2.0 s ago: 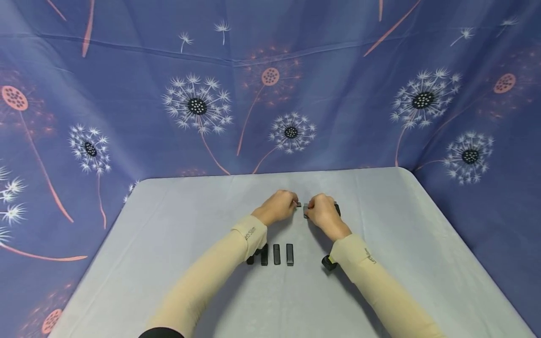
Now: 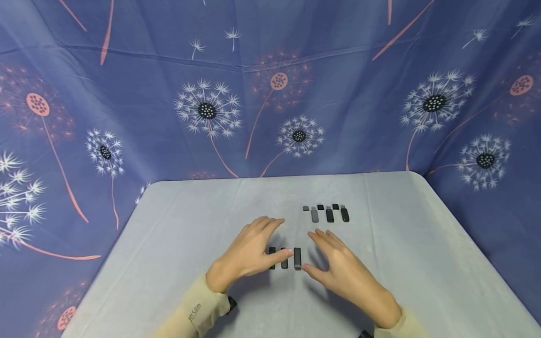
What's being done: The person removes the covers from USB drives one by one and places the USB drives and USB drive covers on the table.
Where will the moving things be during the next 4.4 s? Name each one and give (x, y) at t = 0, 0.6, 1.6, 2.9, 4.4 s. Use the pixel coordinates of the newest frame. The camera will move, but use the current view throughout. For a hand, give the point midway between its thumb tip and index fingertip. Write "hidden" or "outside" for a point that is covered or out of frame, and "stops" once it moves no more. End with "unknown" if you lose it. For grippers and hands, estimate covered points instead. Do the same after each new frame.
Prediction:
left hand: (293, 236) (293, 239) (296, 248) (296, 244) (296, 243)
right hand: (311, 251) (309, 255) (309, 257) (301, 257) (300, 261)

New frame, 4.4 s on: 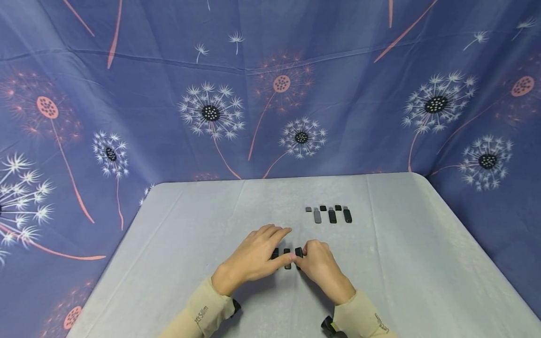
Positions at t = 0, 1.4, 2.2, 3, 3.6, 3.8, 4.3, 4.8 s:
black USB cap: (298, 250) (292, 248) (287, 255) (281, 252) stops
left hand: (299, 243) (301, 247) (301, 261) (295, 259) stops
right hand: (303, 261) (300, 260) (298, 266) (291, 262) stops

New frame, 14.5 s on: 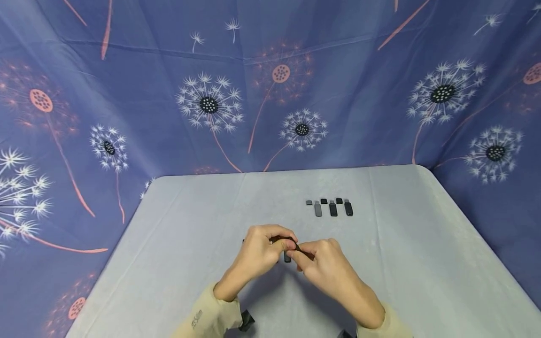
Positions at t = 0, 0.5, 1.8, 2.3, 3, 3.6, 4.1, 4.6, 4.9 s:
black USB drive: (299, 250) (319, 251) (321, 227) (328, 215) (328, 206) (322, 206) (317, 201) stops
black USB cap: (292, 241) (246, 204) (257, 213) (259, 205) (264, 204) (269, 203) stops
left hand: (302, 245) (252, 206) (261, 211) (264, 205) (269, 203) (272, 202) (273, 200) stops
right hand: (297, 262) (318, 268) (326, 226) (333, 214) (334, 205) (328, 205) (323, 197) (325, 192) (324, 193)

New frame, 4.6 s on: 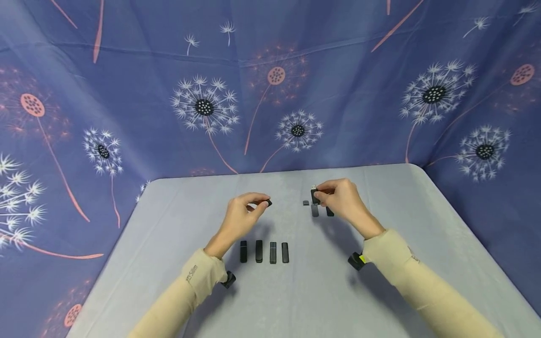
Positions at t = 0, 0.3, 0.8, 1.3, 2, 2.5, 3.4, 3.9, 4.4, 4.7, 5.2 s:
black USB drive: (315, 196) (315, 198) (309, 200) (304, 202) (301, 205) stops
black USB cap: (269, 203) (269, 204) (272, 202) (276, 205) (285, 206) (285, 208) (285, 211) (286, 208) (290, 209) stops
left hand: (273, 202) (274, 202) (277, 201) (281, 203) (291, 204) (293, 206) (292, 208) (293, 205) (297, 206) stops
right hand: (321, 193) (321, 193) (315, 198) (311, 199) (307, 204) (305, 207) stops

